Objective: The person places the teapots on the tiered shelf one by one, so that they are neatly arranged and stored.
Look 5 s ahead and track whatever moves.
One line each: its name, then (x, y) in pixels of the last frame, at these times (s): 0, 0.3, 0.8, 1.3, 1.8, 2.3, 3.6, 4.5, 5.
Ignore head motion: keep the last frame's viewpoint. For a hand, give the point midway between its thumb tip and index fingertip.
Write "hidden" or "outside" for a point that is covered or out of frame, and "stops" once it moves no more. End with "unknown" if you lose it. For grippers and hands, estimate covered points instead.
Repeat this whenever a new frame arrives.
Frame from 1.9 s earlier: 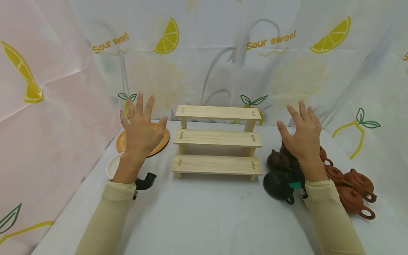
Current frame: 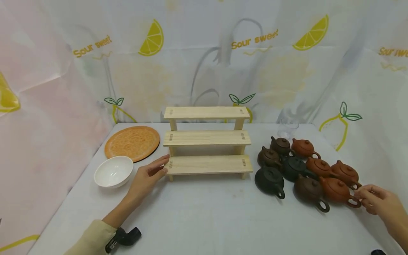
round red clay teapot: (335, 190) (335, 189) (336, 188) (336, 179) (316, 165) (288, 148) (237, 123) (210, 111) (198, 105)
right hand: (352, 192) (349, 196) (353, 199) (354, 190) (335, 172) (304, 155) (254, 124) (225, 109) (211, 102)

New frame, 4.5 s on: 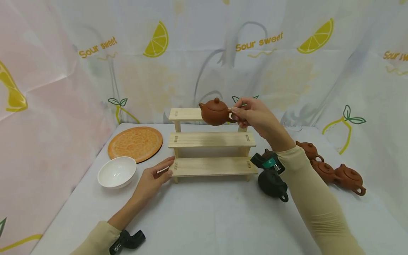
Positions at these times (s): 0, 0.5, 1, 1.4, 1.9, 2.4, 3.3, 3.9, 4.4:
round red clay teapot: (215, 113) (203, 107) (189, 105) (184, 107) (181, 108) stops
right hand: (229, 111) (216, 104) (200, 102) (195, 104) (190, 106) (192, 105) (224, 111) (242, 117) (255, 127)

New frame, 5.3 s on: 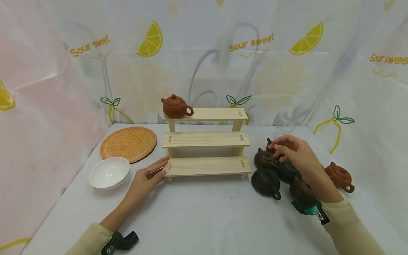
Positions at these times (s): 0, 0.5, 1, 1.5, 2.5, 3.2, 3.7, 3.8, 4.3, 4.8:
round dark brown teapot: (303, 191) (303, 191) (303, 191) (303, 191) (303, 191) (304, 192) (305, 192) (306, 192) (307, 189) (304, 181)
right hand: (271, 145) (282, 155) (290, 165) (303, 172) (319, 191) (314, 198) (318, 203) (320, 202) (322, 198) (319, 190)

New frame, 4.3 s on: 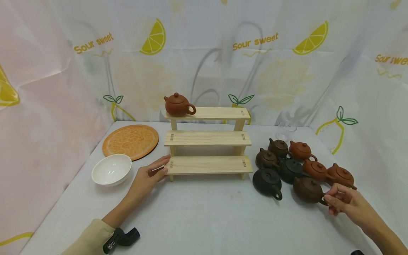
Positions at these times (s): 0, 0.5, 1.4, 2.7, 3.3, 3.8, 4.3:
round dark brown teapot: (309, 190) (306, 182) (299, 167) (276, 134) (261, 122) (244, 112) (226, 107)
right hand: (323, 199) (321, 190) (317, 175) (290, 141) (275, 126) (257, 114) (237, 108)

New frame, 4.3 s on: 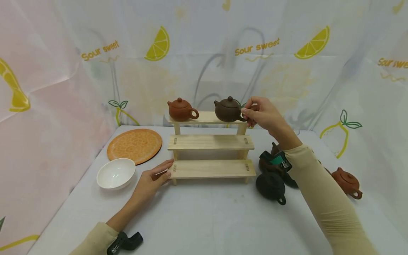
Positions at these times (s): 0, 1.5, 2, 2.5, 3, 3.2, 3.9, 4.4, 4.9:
round dark brown teapot: (228, 110) (210, 109) stops
right hand: (240, 112) (219, 108) (217, 109) (218, 109) (222, 109) (226, 108) (244, 115) (254, 127) (260, 146)

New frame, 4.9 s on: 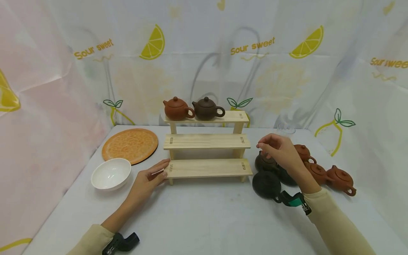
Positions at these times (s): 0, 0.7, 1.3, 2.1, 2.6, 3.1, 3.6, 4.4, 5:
black clay teapot: (266, 184) (266, 184) (266, 184) (266, 184) (270, 184) (272, 184) (271, 186) (269, 176) (268, 163)
right hand: (256, 145) (267, 166) (277, 180) (276, 193) (283, 191) (285, 190) (286, 190) (286, 181) (286, 167)

